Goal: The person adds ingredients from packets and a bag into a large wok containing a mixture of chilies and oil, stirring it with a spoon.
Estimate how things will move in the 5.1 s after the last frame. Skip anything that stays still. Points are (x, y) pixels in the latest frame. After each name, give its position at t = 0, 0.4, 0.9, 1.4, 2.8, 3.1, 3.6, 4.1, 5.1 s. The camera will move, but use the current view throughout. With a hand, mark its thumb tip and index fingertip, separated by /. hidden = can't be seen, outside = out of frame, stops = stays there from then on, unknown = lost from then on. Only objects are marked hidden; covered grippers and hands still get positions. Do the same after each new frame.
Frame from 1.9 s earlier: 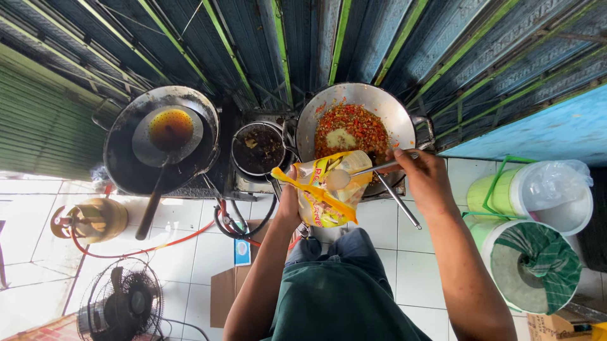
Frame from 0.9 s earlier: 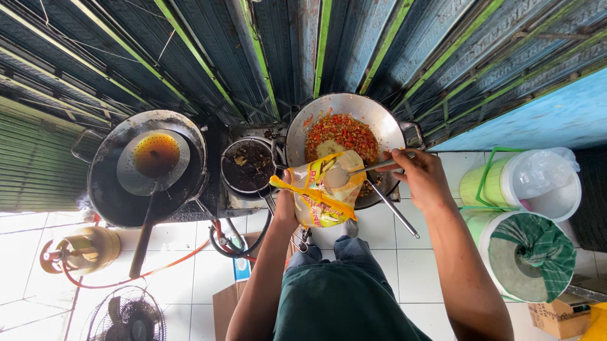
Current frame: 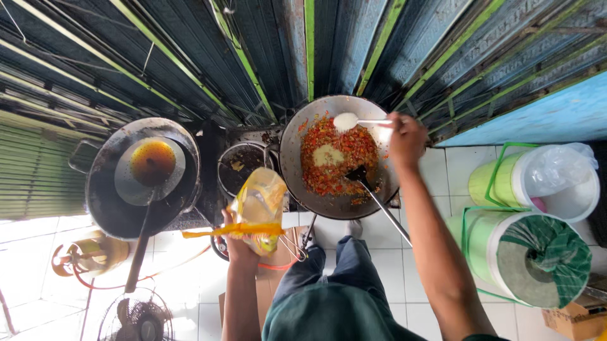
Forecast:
yellow sugar bag: (259, 210) (267, 211) (328, 197) (331, 204) (322, 194) (312, 185) (274, 200) (325, 179) (326, 239)
metal spoon: (366, 121) (361, 126) hidden hidden (372, 164) (374, 138) (341, 126) (401, 148) (327, 267)
left hand: (225, 213)/(249, 200) (231, 210)/(258, 198) (287, 170)/(314, 166) (291, 179)/(307, 179) (285, 178)/(305, 173) (275, 176)/(298, 168) (235, 194)/(266, 184) (282, 157)/(318, 154) (287, 268)/(301, 235)
right hand: (394, 115)/(388, 120) (373, 132)/(372, 130) (372, 188)/(366, 182) (361, 185)/(357, 187) (402, 146)/(395, 151) (414, 117)/(408, 122) (346, 138)/(344, 133) (461, 151)/(451, 141) (334, 263)/(329, 258)

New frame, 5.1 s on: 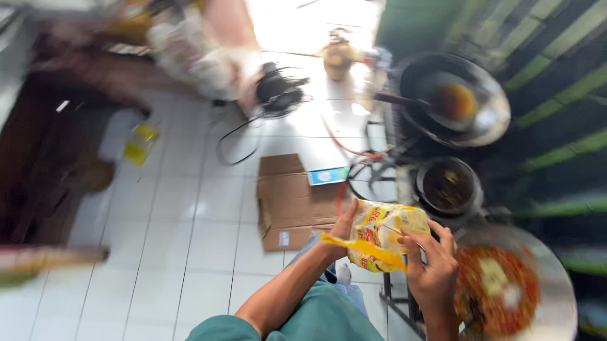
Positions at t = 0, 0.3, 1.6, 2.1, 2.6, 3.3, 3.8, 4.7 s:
yellow sugar bag: (384, 236) (288, 226) (24, 148) outside outside outside outside outside
metal spoon: (396, 231) hidden hidden outside outside outside outside outside
left hand: (354, 199)/(384, 211) (232, 220)/(265, 208) outside/(20, 134) outside outside outside outside outside
right hand: (404, 237)/(404, 233) (278, 236)/(275, 227) outside outside outside outside outside outside

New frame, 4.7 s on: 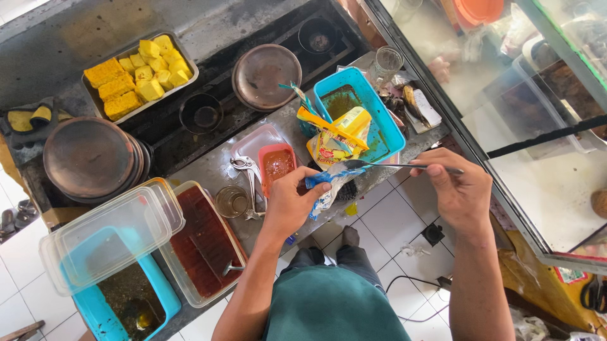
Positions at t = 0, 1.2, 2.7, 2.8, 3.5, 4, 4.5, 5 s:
metal spoon: (398, 166) hidden outside outside outside outside outside outside
blue and white seasoning packet: (329, 185) (377, 228) outside outside outside outside outside outside
left hand: (329, 186)/(324, 181) (396, 239)/(396, 232) outside outside outside outside outside outside
right hand: (429, 165)/(415, 162) (396, 258)/(405, 257) outside outside outside outside outside outside

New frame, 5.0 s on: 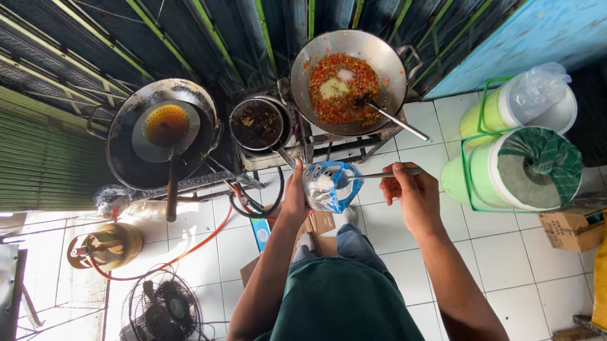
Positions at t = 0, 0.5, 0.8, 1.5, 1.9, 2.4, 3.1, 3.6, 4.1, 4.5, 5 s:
metal spoon: (372, 175) (384, 163) (387, 164) (363, 161) (364, 140) (339, 150) (350, 183) (335, 201) (349, 193) (342, 200) (352, 189)
blue and white seasoning packet: (330, 187) (333, 175) (341, 177) (305, 171) (274, 179) (261, 200) (294, 193) (321, 194) stops
left hand: (297, 162)/(319, 165) (302, 161)/(322, 162) (331, 170)/(324, 164) (266, 159)/(294, 155) (238, 174)/(268, 168) (223, 196)/(247, 186) (264, 174)/(287, 174) (285, 171)/(295, 175) (283, 173)/(291, 177) (286, 172)/(295, 180) (281, 172)/(279, 180)
right hand: (398, 166)/(386, 173) (403, 154)/(393, 162) (396, 155)/(386, 163) (387, 150)/(376, 155) (397, 133)/(387, 137) (349, 152)/(347, 150) (382, 194)/(373, 188) (334, 200)/(334, 197) (361, 188)/(356, 189) (341, 200)/(340, 197) (369, 185)/(365, 187)

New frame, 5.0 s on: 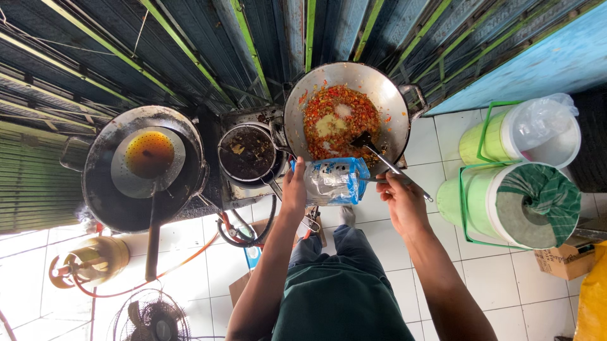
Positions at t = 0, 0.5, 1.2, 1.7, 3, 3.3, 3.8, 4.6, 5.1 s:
metal spoon: (372, 180) (374, 177) (374, 176) (372, 177) (345, 146) (324, 159) (363, 181) (346, 266) outside
blue and white seasoning packet: (335, 181) (332, 182) (330, 179) (326, 180) (273, 200) (267, 207) (296, 196) (345, 292) outside
left hand: (298, 161)/(293, 169) (298, 161)/(300, 167) (291, 157)/(303, 159) (287, 158)/(303, 158) (238, 193)/(264, 187) (233, 204)/(256, 195) (262, 188)/(284, 184) (314, 270)/(327, 245) outside
right hand: (390, 176)/(385, 178) (397, 175)/(389, 177) (396, 174)/(389, 176) (390, 173)/(385, 174) (358, 149)/(354, 147) (331, 167)/(327, 162) (393, 186)/(383, 184) (350, 312)/(333, 262) outside

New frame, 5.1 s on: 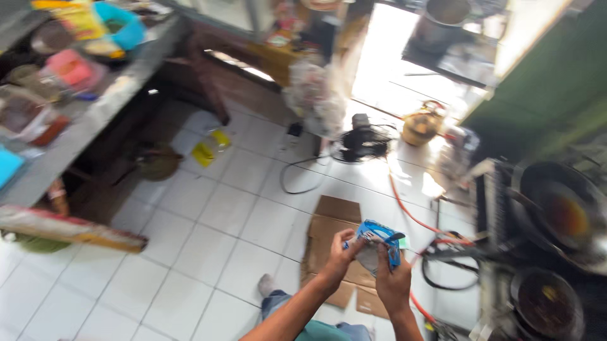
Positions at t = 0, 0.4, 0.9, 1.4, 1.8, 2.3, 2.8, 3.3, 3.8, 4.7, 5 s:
yellow sugar bag: (83, 24) (83, 24) (83, 24) (83, 24) (83, 24) (83, 24) (83, 24) (45, 43) (59, 50) (79, 57) (79, 57)
metal spoon: (393, 239) (242, 224) (160, 158) (119, 99) (118, 59) (108, 1) (105, 5) (105, 5) hidden hidden hidden
blue and white seasoning packet: (377, 246) (239, 240) (166, 173) (133, 117) (134, 80) (123, 20) (132, 31) stops
black knitted cloth: hidden hidden (98, 86) (98, 86) (98, 86) (98, 86) (91, 86) (81, 86) (68, 84) (105, 74) (132, 55)
left hand: (356, 235)/(362, 234) (207, 234)/(209, 229) (127, 164)/(134, 165) (99, 110)/(103, 109) (80, 91)/(89, 97) (88, 84)/(81, 86) (85, 89)/(78, 81) (80, 87)/(74, 80) (53, 81)/(51, 81) (96, 66)/(97, 68) (120, 46)/(121, 47)
right hand: (381, 247)/(378, 246) (239, 237)/(239, 235) (154, 174)/(157, 174) (120, 112)/(123, 115) (116, 69)/(122, 71) (106, 12)/(110, 14) (122, 38)/(129, 27) (57, 59)/(44, 36) (61, 53)/(54, 35) (164, 1)/(168, 4) (169, 0)/(174, 3)

